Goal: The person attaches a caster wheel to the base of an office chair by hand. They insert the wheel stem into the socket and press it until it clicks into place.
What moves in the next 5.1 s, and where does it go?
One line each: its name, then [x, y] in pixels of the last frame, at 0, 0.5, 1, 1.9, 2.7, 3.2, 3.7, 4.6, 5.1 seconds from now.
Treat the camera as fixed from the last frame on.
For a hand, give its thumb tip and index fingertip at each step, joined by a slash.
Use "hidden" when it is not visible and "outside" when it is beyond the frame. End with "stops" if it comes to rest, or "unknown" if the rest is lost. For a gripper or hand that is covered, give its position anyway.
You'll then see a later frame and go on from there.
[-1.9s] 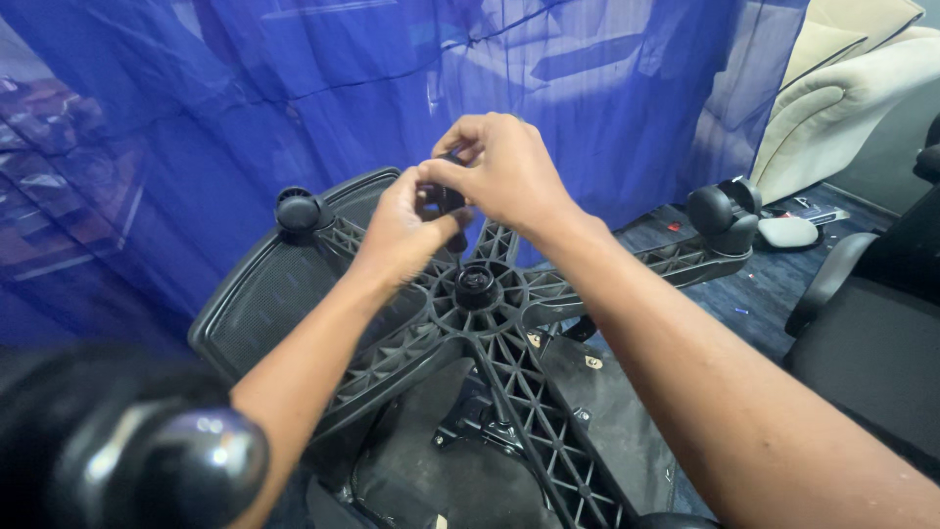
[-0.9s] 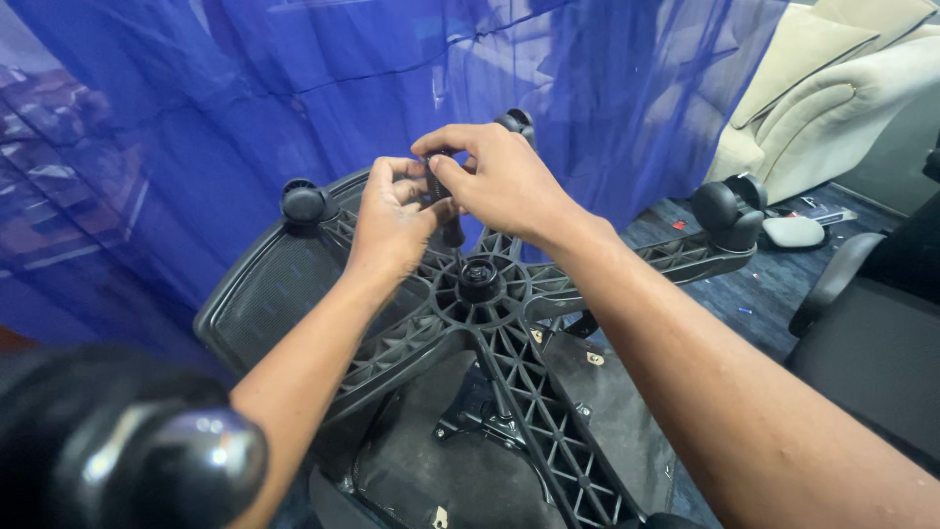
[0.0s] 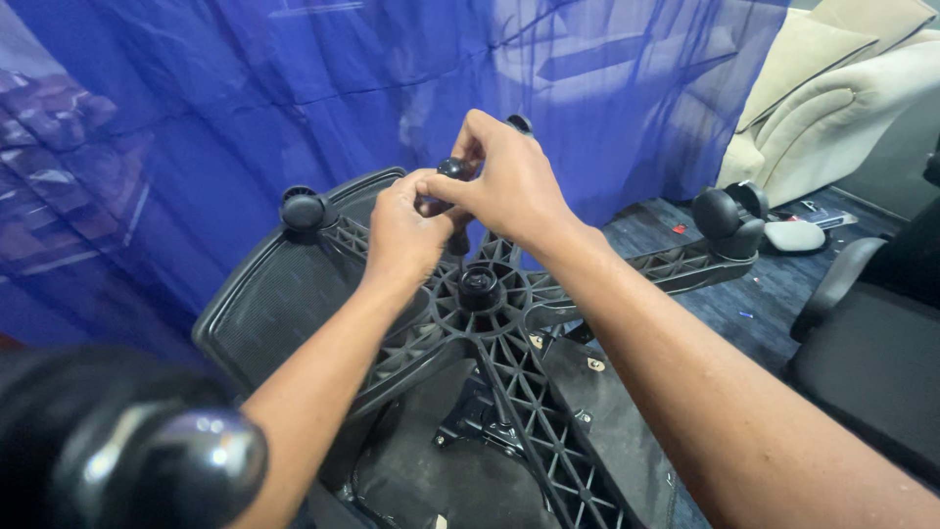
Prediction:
left hand: [472, 215]/[456, 189] [483, 209]/[462, 186] [466, 209]/[463, 177] [478, 213]/[455, 185] [460, 210]/[436, 180] [467, 219]/[449, 186] [470, 222]/[451, 202] [461, 216]/[439, 180] [472, 227]/[456, 200]
right hand: [431, 182]/[469, 160] [436, 169]/[473, 158] [457, 167]/[454, 150] [444, 170]/[465, 161] [440, 166]/[427, 158] [431, 190]/[443, 160] [429, 186]/[459, 169] [449, 180]/[432, 161] [435, 182]/[473, 162]

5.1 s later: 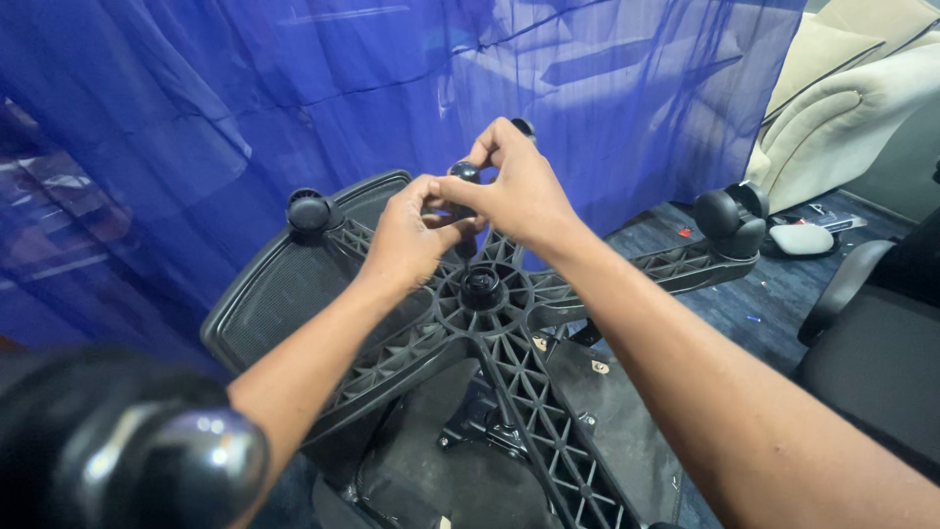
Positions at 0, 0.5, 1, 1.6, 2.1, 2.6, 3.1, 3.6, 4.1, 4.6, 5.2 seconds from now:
black-handled screwdriver: [464, 220] [461, 218] [451, 209] [443, 217] [443, 226] [436, 223] [441, 219] [439, 216] [446, 227] [437, 213] [441, 219]
left hand: [475, 226]/[460, 200] [470, 235]/[467, 202] [451, 182]/[452, 164] [426, 189]/[435, 174] [433, 201]/[443, 188] [424, 194]/[434, 173] [434, 196]/[449, 170] [432, 188]/[457, 159] [433, 203]/[466, 180] [415, 184]/[456, 173] [420, 200]/[448, 174]
right hand: [438, 181]/[476, 162] [434, 187]/[463, 171] [443, 216]/[443, 202] [425, 238]/[440, 213] [433, 249]/[445, 221] [421, 232]/[442, 210] [421, 225]/[429, 209] [418, 223]/[426, 207] [425, 250]/[435, 247] [425, 225]/[425, 203] [417, 226]/[418, 210]

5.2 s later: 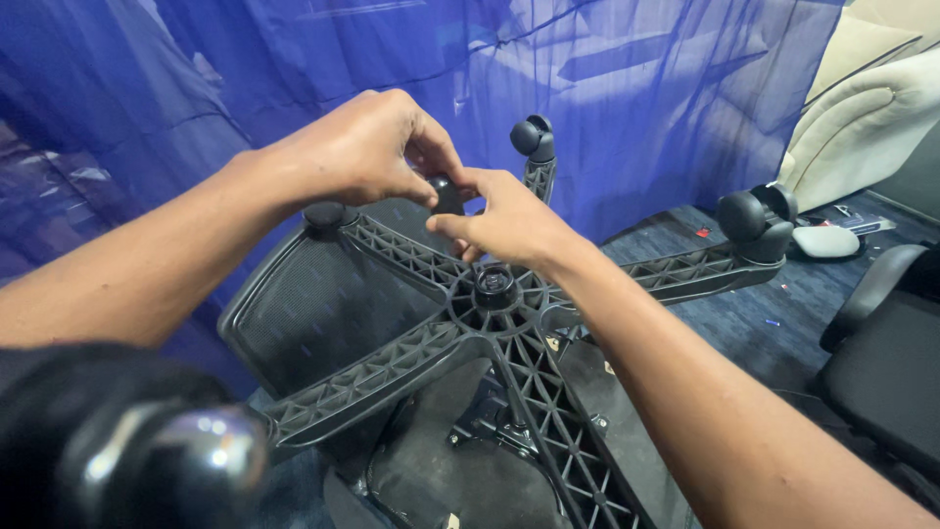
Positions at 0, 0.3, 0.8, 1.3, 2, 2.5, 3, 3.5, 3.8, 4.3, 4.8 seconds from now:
left hand: [432, 202]/[460, 175] [439, 188]/[433, 173] [451, 192]/[449, 166] [438, 181]/[433, 165] [443, 183]/[458, 162] [437, 182]/[459, 157] [456, 177]/[463, 148] [431, 189]/[466, 176] [443, 178]/[440, 164] [454, 189]/[464, 165] [445, 196]/[469, 170]
right hand: [428, 228]/[429, 211] [424, 228]/[439, 206] [427, 226]/[437, 221] [423, 227]/[447, 200] [435, 229]/[445, 209] [432, 220]/[443, 206] [438, 210]/[443, 201] [430, 223]/[444, 210] [438, 217]/[445, 196] [432, 228]/[448, 215] [438, 235]/[447, 230]

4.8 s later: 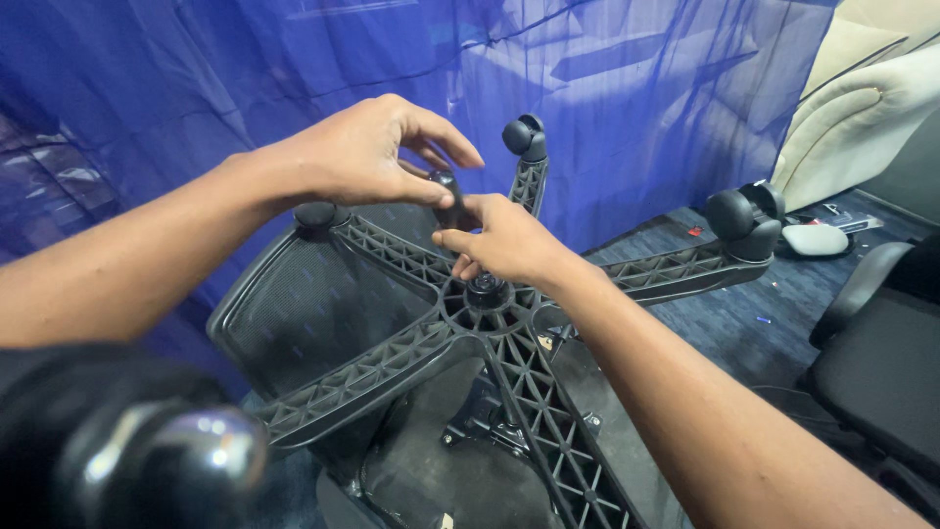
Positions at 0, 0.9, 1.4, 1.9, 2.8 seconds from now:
right hand: [437, 237]/[446, 232] [433, 248]/[445, 247] [430, 250]/[450, 253] [431, 251]/[458, 259] [428, 224]/[437, 219]

